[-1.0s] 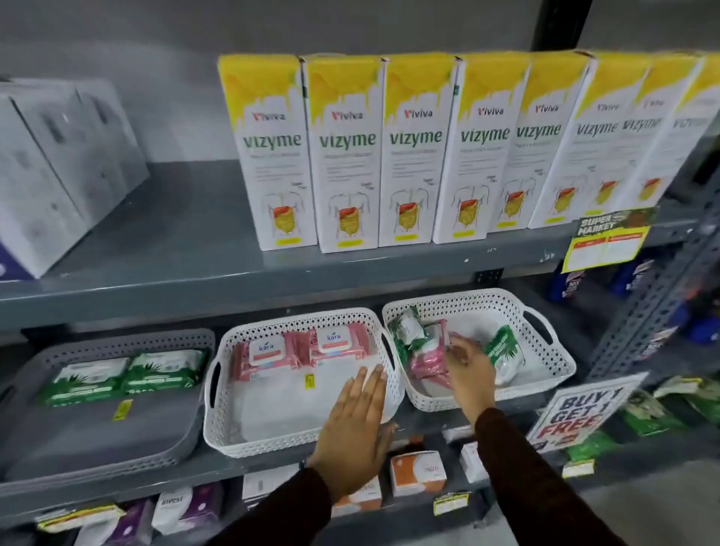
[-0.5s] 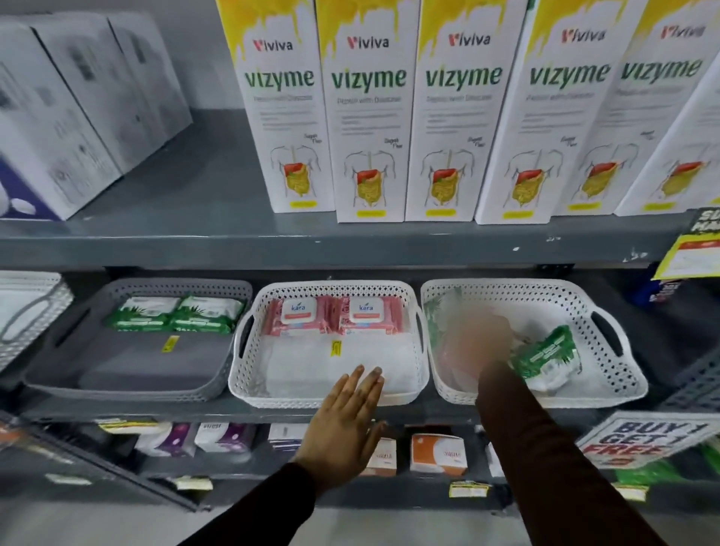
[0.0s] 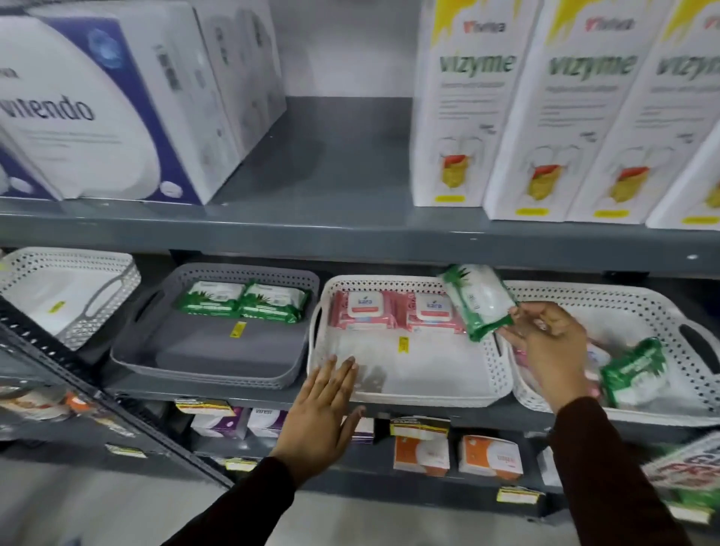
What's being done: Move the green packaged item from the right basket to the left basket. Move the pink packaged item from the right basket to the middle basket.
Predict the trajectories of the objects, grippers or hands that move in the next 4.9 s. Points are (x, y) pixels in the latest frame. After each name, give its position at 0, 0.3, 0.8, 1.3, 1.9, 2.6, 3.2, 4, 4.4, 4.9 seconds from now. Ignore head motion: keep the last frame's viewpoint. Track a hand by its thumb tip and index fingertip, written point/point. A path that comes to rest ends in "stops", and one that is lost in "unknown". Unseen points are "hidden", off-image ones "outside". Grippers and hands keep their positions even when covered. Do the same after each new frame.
green wipes pack: (478, 299) (302, 312) (245, 336) (250, 344) stops
pink Kara wipes pack: (543, 340) (543, 340) (543, 340) (541, 335) (546, 328) (437, 332) (441, 354) stops
pink Kara wipes pack: (594, 362) (594, 362) (594, 362) (594, 362) (594, 362) (594, 362) (563, 365) (365, 325) (370, 331) (370, 331)
green wipes pack: (633, 373) (633, 373) (633, 373) (633, 373) (633, 373) (633, 373) (633, 373) (633, 373) (633, 373) (563, 359)
left hand: (360, 408)/(354, 366) (272, 392)/(267, 361) (239, 385)/(234, 355) (407, 399)/(403, 363) (417, 406)/(407, 373) (424, 406)/(410, 380) (432, 405)/(419, 382) (359, 403)/(352, 376) (447, 418)/(435, 387) (495, 424)/(484, 387)
right hand: (514, 319)/(516, 314) (338, 319)/(336, 315) (287, 329)/(290, 324) (532, 331)/(528, 340) (553, 342)/(554, 345) (462, 346)/(460, 344) (559, 346)/(593, 345) (372, 339)/(372, 316) (522, 320)/(518, 315) (570, 385)/(583, 354)

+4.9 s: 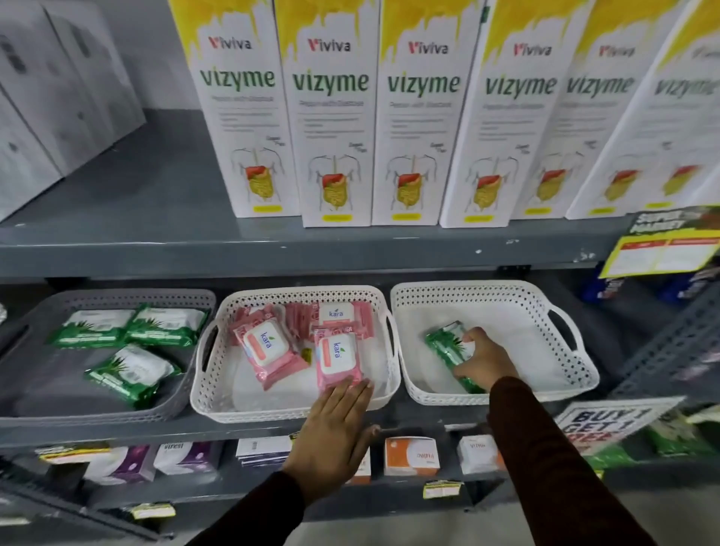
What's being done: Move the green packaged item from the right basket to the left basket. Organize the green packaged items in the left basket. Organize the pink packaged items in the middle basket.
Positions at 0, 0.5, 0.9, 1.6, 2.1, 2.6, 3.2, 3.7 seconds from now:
green wipes pack: (134, 374) (134, 374) (134, 374) (116, 371) (138, 358) stops
pink Kara wipes pack: (268, 347) (268, 347) (268, 347) (268, 347) (268, 347) (268, 347) (277, 376) (272, 360)
green wipes pack: (456, 352) (325, 304) (66, 353) (65, 347) (74, 362) (69, 366) stops
left hand: (376, 424)/(371, 389) (180, 414)/(175, 381) (20, 425)/(32, 406) (59, 368)/(70, 333) (80, 371)/(95, 339) (120, 342)/(134, 329) (254, 389)/(267, 359) (278, 370)/(274, 333)
right hand: (456, 376)/(467, 345) (326, 339)/(339, 306) (82, 380)/(84, 352) (98, 390)/(118, 348) (111, 387)/(120, 347) (168, 351)/(169, 327) (328, 375)/(324, 334) (345, 366)/(315, 335)

